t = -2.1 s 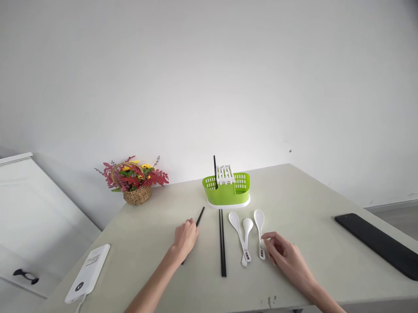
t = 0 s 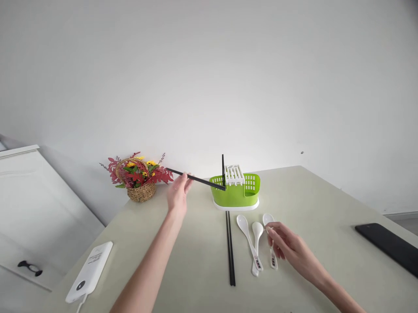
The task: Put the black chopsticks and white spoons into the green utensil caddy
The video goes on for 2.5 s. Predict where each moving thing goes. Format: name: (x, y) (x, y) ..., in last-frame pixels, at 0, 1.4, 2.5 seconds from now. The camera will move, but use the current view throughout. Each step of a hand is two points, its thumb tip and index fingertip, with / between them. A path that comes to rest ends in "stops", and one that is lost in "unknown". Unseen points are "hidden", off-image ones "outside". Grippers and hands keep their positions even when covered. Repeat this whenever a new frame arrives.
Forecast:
pair of black chopsticks: (195, 179) (219, 172) (219, 172)
pair of black chopsticks: (231, 248) (231, 248) (214, 199)
left hand: (188, 174)/(187, 175) (214, 210)/(212, 212) (219, 196)/(218, 197)
right hand: (270, 232)/(265, 233) (280, 239)/(277, 240) (279, 239)/(274, 240)

